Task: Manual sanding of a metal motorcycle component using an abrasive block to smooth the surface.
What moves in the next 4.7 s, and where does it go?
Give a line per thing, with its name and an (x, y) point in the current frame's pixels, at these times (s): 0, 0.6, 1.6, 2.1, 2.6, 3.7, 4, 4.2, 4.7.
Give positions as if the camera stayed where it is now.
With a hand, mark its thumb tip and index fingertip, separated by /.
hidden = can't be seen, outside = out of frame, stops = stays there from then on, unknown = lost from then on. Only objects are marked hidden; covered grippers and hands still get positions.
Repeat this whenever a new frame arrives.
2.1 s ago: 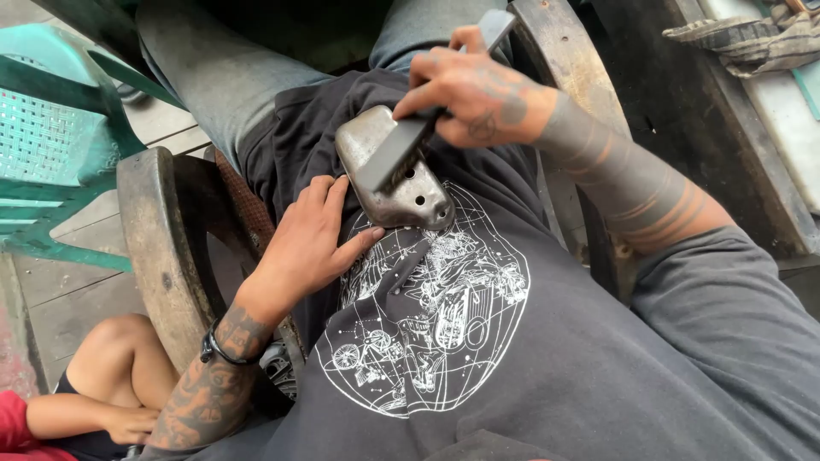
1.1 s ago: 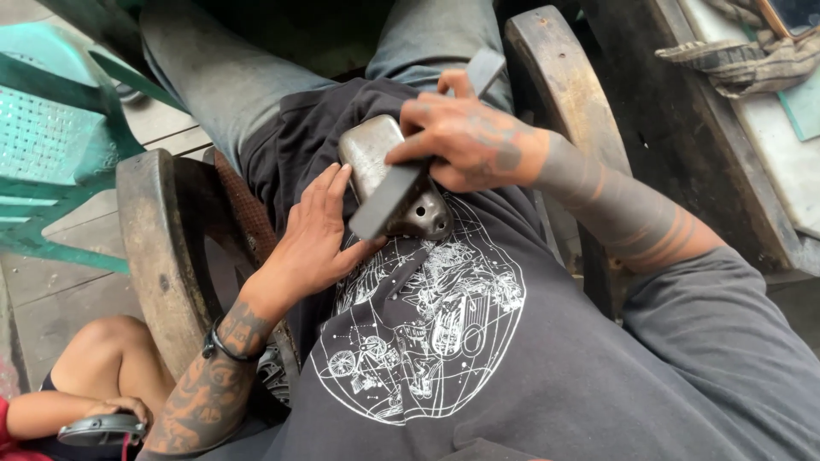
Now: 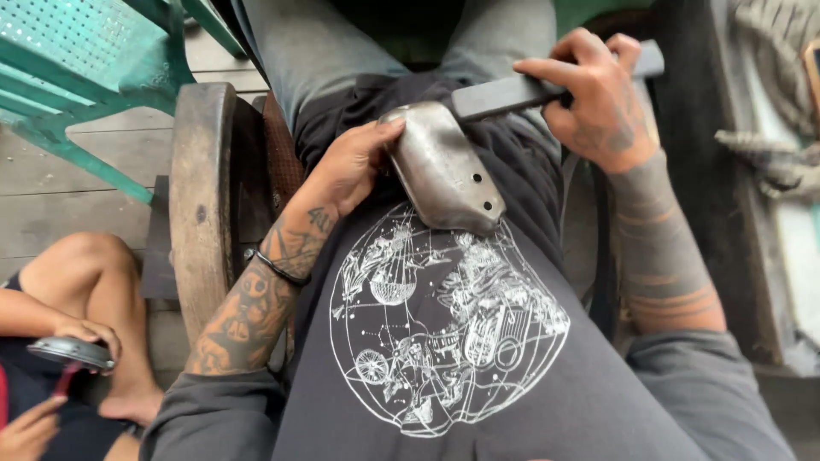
silver metal motorcycle cover: (442, 166) (259, 87) hidden hidden hidden (436, 170) (424, 172) (424, 172) (417, 165)
long dark gray abrasive block: (557, 82) (628, 66) (638, 129) (659, 137) (696, 134) (532, 165) (521, 168) (513, 162) (487, 186)
left hand: (400, 121)/(408, 126) (195, 30)/(224, 30) outside unknown
right hand: (559, 105)/(517, 66) (636, 111)/(640, 65) (595, 201)/(613, 161) (642, 181)/(674, 130) (682, 171)/(734, 118) (496, 184)/(513, 148) (483, 194)/(496, 157) (476, 193)/(484, 151) (472, 195)/(479, 160)

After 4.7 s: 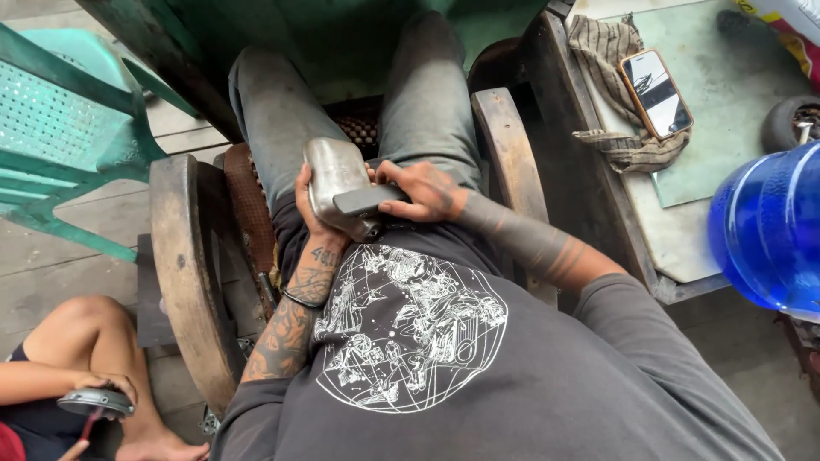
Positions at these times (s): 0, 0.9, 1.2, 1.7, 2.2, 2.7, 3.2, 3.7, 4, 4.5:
silver metal motorcycle cover: (341, 187) (333, 195) (334, 191) (315, 177) (271, 175) (219, 158) (220, 125) (240, 145) (224, 145) (234, 142)
long dark gray abrasive block: (391, 195) (404, 162) (400, 167) (381, 191) (334, 194) (286, 133) (243, 122) (265, 114) (265, 109) (271, 113)
left hand: (308, 165)/(352, 160) (312, 166)/(349, 171) (317, 166)/(351, 170) (300, 161)/(333, 167) (243, 156)/(298, 153) (169, 154)/(234, 126) (191, 135)/(223, 115) (201, 142)/(242, 118) (180, 134)/(237, 111) (189, 133)/(246, 114)
right hand: (378, 203)/(383, 176) (376, 189)/(390, 152) (382, 194)/(395, 158) (366, 212)/(372, 174) (319, 210)/(329, 168) (248, 196)/(252, 142) (213, 176)/(215, 141) (236, 132)/(254, 96) (234, 123)/(260, 94) (239, 121)/(272, 106)

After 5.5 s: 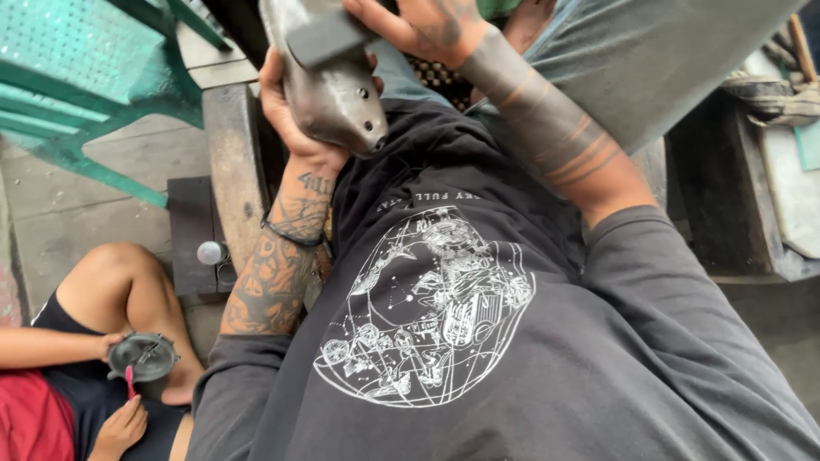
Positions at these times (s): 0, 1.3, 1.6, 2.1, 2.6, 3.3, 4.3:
silver metal motorcycle cover: (325, 70) (324, 73) (334, 71) (343, 81) stops
long dark gray abrasive block: hidden (416, 57) (422, 56) (417, 36) (412, 88) (414, 48) (417, 41)
left hand: (275, 52)/(333, 26) (281, 54)/(352, 33) (296, 55)/(353, 44) (312, 56)/(350, 41) (318, 54)/(356, 44) (313, 50)/(349, 38) (309, 46)/(348, 33)

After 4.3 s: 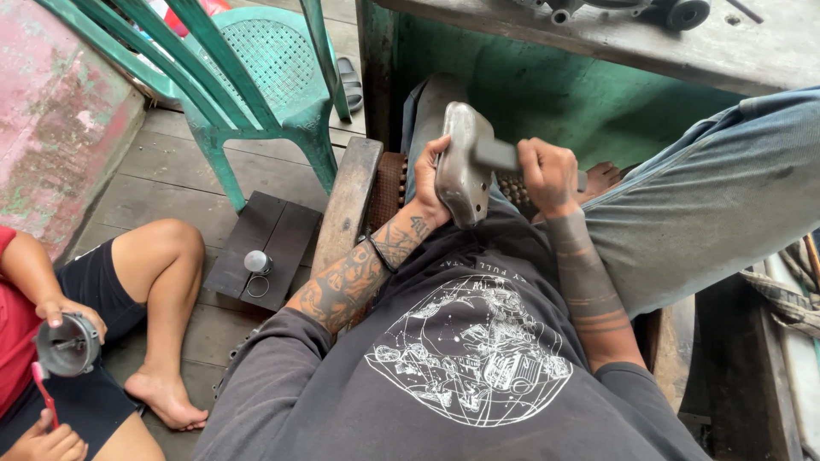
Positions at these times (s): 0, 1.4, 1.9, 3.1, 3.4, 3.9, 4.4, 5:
long dark gray abrasive block: (525, 163) (520, 168) (516, 191) (522, 171) (522, 166) (515, 179) (514, 189) (514, 188)
right hand: (520, 149)/(530, 174) (517, 157)/(529, 182) (508, 166)/(524, 189) (523, 154)/(535, 178) (522, 153)/(536, 180) (514, 157)/(524, 186) (511, 160)/(525, 188) (508, 163)/(524, 190)

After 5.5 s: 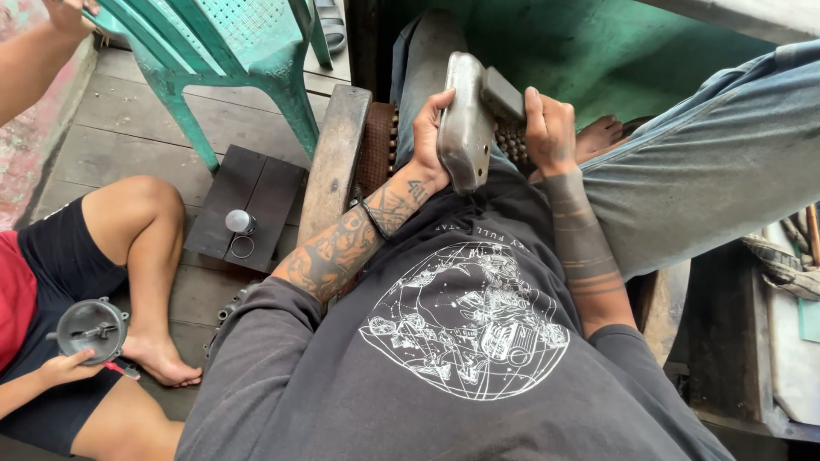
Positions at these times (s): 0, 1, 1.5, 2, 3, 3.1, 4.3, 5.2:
long dark gray abrasive block: (523, 111) (520, 112) (517, 135) (518, 113) (515, 119) (514, 126) (524, 106) (515, 122)
right hand: (527, 96)/(535, 130) (529, 98)/(535, 134) (515, 107)/(523, 141) (529, 96)/(535, 135) (525, 97)/(539, 130) (521, 100)/(534, 133) (534, 90)/(547, 125) (523, 101)/(536, 135)

